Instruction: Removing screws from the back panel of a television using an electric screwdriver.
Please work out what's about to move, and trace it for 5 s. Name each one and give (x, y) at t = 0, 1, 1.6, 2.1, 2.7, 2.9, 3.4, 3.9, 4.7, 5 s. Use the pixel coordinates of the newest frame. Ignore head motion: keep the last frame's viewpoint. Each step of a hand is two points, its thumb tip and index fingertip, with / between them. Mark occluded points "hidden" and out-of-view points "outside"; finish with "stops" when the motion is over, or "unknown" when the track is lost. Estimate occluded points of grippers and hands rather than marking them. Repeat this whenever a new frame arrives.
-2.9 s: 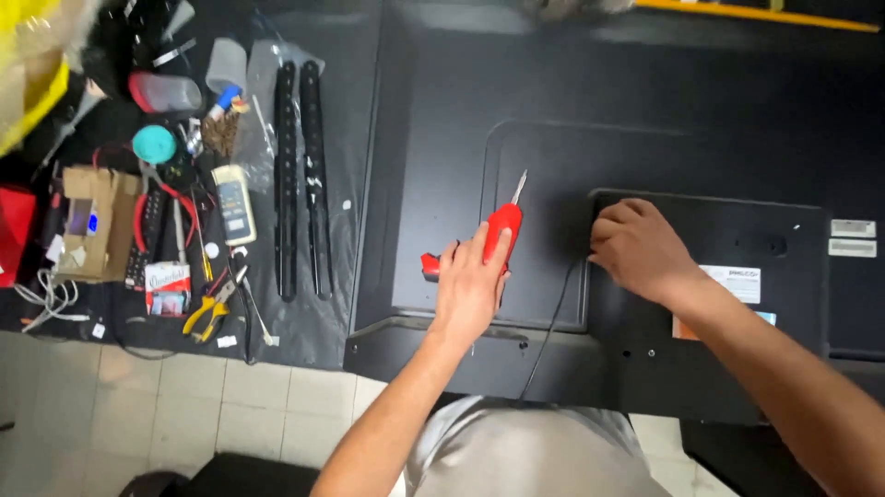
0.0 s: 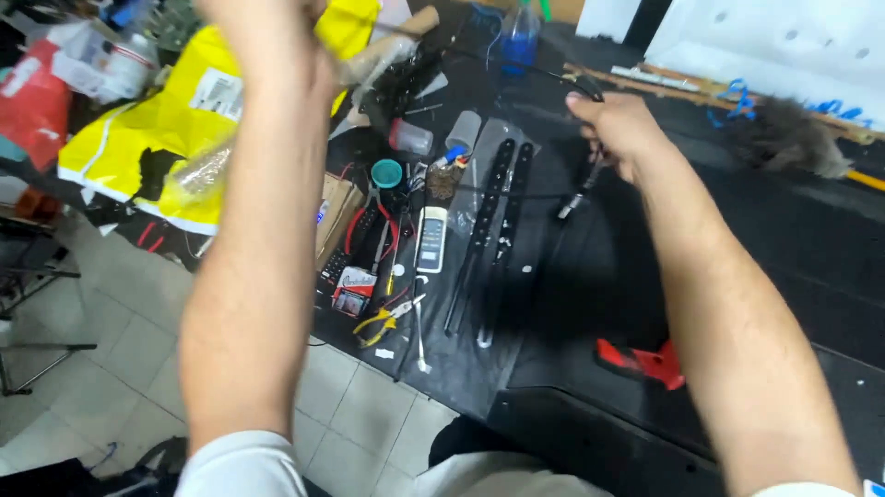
red electric screwdriver: (653, 363) (693, 360) (605, 404) (537, 486) (476, 464) (480, 455) (490, 445) (494, 463) outside outside
black power cable: (532, 69) (521, 238) stops
left hand: outside/(237, 0) (650, 362)/(626, 313) (584, 405)/(602, 421) outside/(532, 481) (487, 485)/(471, 470) (485, 478)/(470, 463) (495, 465)/(468, 470) (512, 485)/(483, 460) outside outside
right hand: (571, 95)/(580, 114) (723, 287)/(716, 287) outside outside outside outside outside outside outside outside

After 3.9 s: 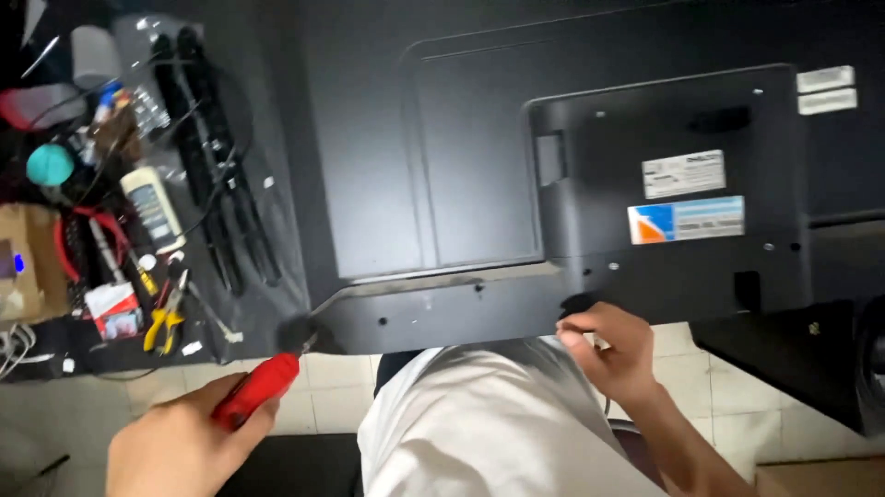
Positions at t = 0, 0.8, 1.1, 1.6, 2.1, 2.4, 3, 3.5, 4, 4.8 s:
red electric screwdriver: (260, 388) (720, 118) (732, 105) (752, 104) (765, 96) (761, 90) (753, 92) (826, 127) (655, 271) (455, 274)
left hand: (274, 400)/(258, 390) (717, 141)/(700, 136) (744, 136)/(708, 122) (758, 135)/(726, 115) (763, 125)/(733, 115) (755, 116)/(727, 112) (753, 119)/(724, 115) (836, 168)/(795, 143) (676, 303)/(659, 280) (472, 298)/(442, 265)
right hand: (567, 327)/(562, 331) (732, 160)/(744, 106) (793, 128)/(813, 81) (826, 116)/(851, 83) (830, 115)/(848, 91) (826, 115)/(841, 93) (812, 118)/(826, 97) (767, 164)/(780, 122) (807, 175)/(805, 175) (777, 147)/(786, 136)

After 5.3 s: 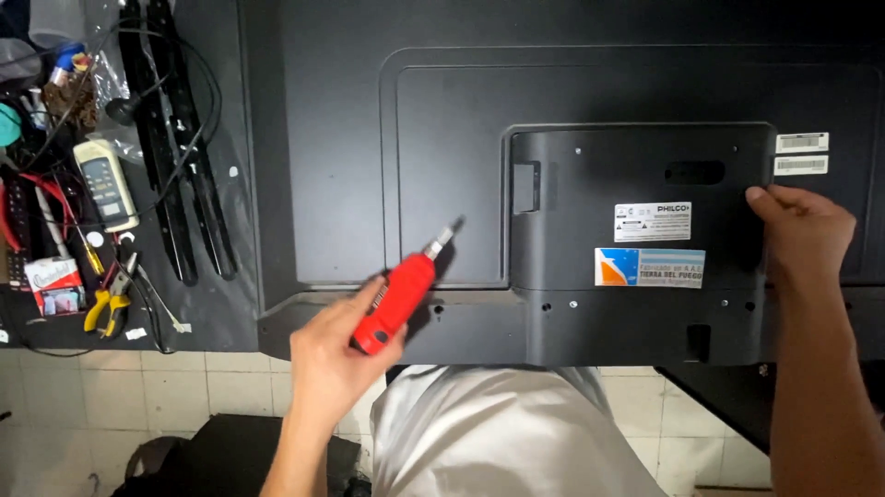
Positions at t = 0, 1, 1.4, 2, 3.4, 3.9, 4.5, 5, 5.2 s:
red electric screwdriver: (396, 301) (553, 347) (558, 338) (557, 334) (566, 335) (569, 378) (686, 410) (801, 365) (805, 355)
left hand: (399, 332)/(380, 281) (545, 381)/(527, 363) (541, 365)/(532, 361) (540, 364)/(524, 355) (557, 377)/(534, 349) (551, 406)/(548, 391) (656, 441)/(686, 369) (787, 394)/(792, 343) (793, 382)/(793, 356)
right hand: (752, 193)/(761, 193) (717, 263)/(712, 255) (726, 265)/(719, 257) (701, 275)/(695, 267) (691, 277)/(690, 268) (651, 308)/(632, 298) (687, 333)/(684, 374) (762, 327)/(712, 321) (780, 315)/(747, 332)

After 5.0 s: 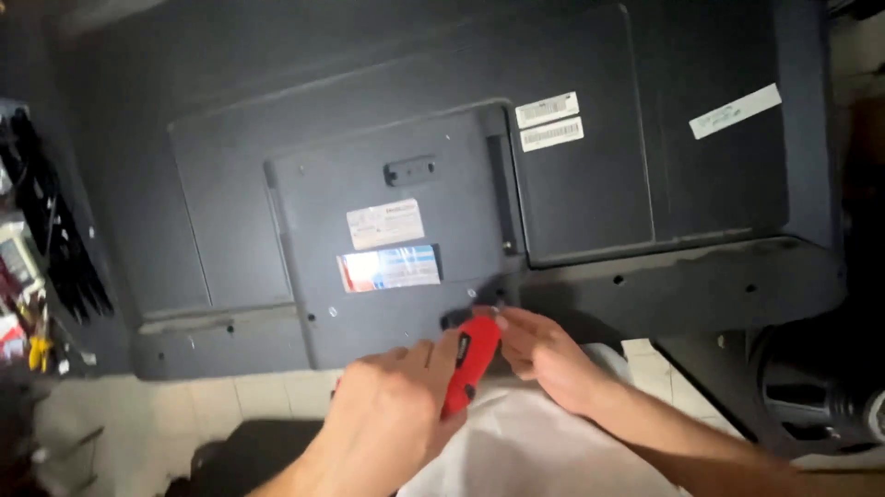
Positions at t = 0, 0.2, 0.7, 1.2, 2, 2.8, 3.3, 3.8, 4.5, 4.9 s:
red electric screwdriver: (470, 360) (486, 348) (500, 320) (504, 316) (509, 315) (494, 372) (614, 342) (633, 311) (650, 308) (641, 306)
left hand: (456, 391)/(452, 340) (473, 378)/(459, 353) (476, 348)/(462, 344) (478, 346)/(465, 341) (479, 340)/(470, 347) (477, 400)/(461, 385) (589, 370)/(577, 355) (598, 336)/(595, 336) (602, 328)/(613, 336) (594, 324)/(593, 343)
right hand: (495, 318)/(471, 315) (499, 306)/(483, 325) (501, 304)/(512, 325) (503, 304)/(532, 325) (505, 305)/(530, 326) (525, 293)/(498, 323) (618, 316)/(618, 342) (662, 315)/(692, 357) (680, 309)/(706, 347) (681, 315)/(703, 346)

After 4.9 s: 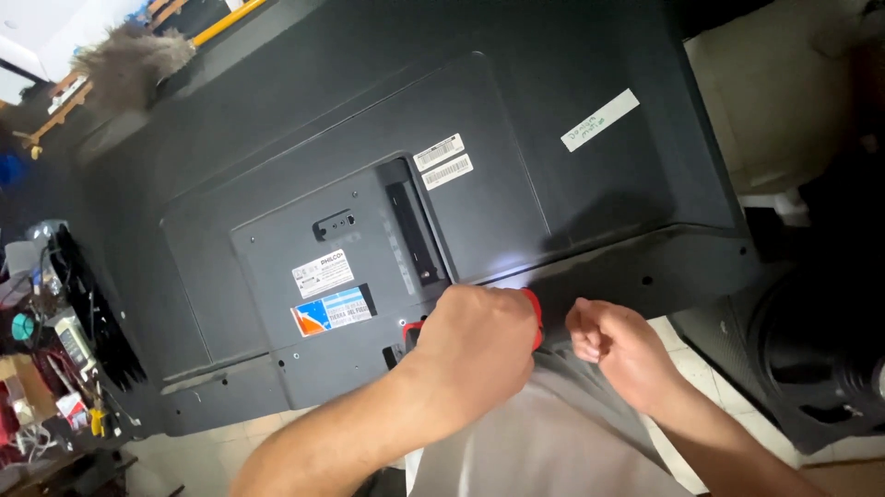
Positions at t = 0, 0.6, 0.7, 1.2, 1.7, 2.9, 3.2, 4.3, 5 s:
red electric screwdriver: (531, 318) (531, 317) (530, 317) (530, 322) (524, 348) (532, 321) (528, 352) (531, 315) (529, 327)
left hand: (493, 339)/(490, 358) (496, 348)/(500, 361) (500, 350)/(507, 350) (506, 352)/(498, 355) (498, 375)/(495, 382) (506, 350)/(500, 363) (498, 384)/(493, 390) (511, 344)/(499, 351) (499, 353)/(496, 364)
right hand: (583, 319)/(603, 345) (609, 303)/(629, 334) (629, 280)/(651, 315) (664, 258)/(698, 288) (626, 280)/(624, 317) (641, 267)/(626, 305) (621, 276)/(609, 312) (622, 275)/(613, 310) (624, 273)/(615, 308)

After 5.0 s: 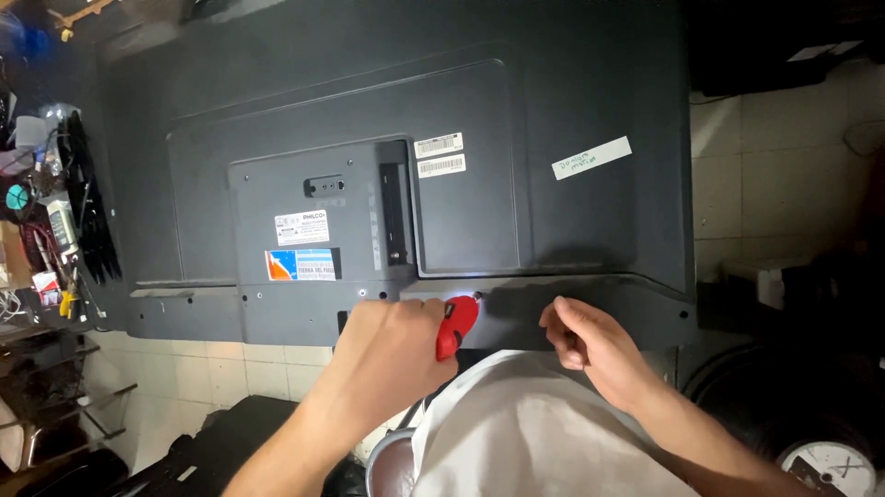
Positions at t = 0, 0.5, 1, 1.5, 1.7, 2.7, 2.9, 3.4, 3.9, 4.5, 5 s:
red electric screwdriver: (455, 326) (447, 339) (463, 318) (451, 342) (458, 375) (585, 349) (586, 347) stops
left hand: (422, 341)/(415, 350) (409, 355)/(406, 363) (436, 339)/(425, 343) (414, 362)/(408, 368) (428, 396)/(424, 382) (538, 362)/(541, 369) (546, 363)/(542, 366) (551, 358)/(554, 359) (545, 358)/(552, 363) stops
right hand: (561, 303)/(544, 332) (546, 310)/(530, 341) (554, 310)/(539, 338) (551, 310)/(532, 339) (537, 304)/(515, 339) (678, 336)/(662, 376) (682, 334)/(676, 386) (625, 348)/(608, 383) (621, 340)/(605, 374) stops

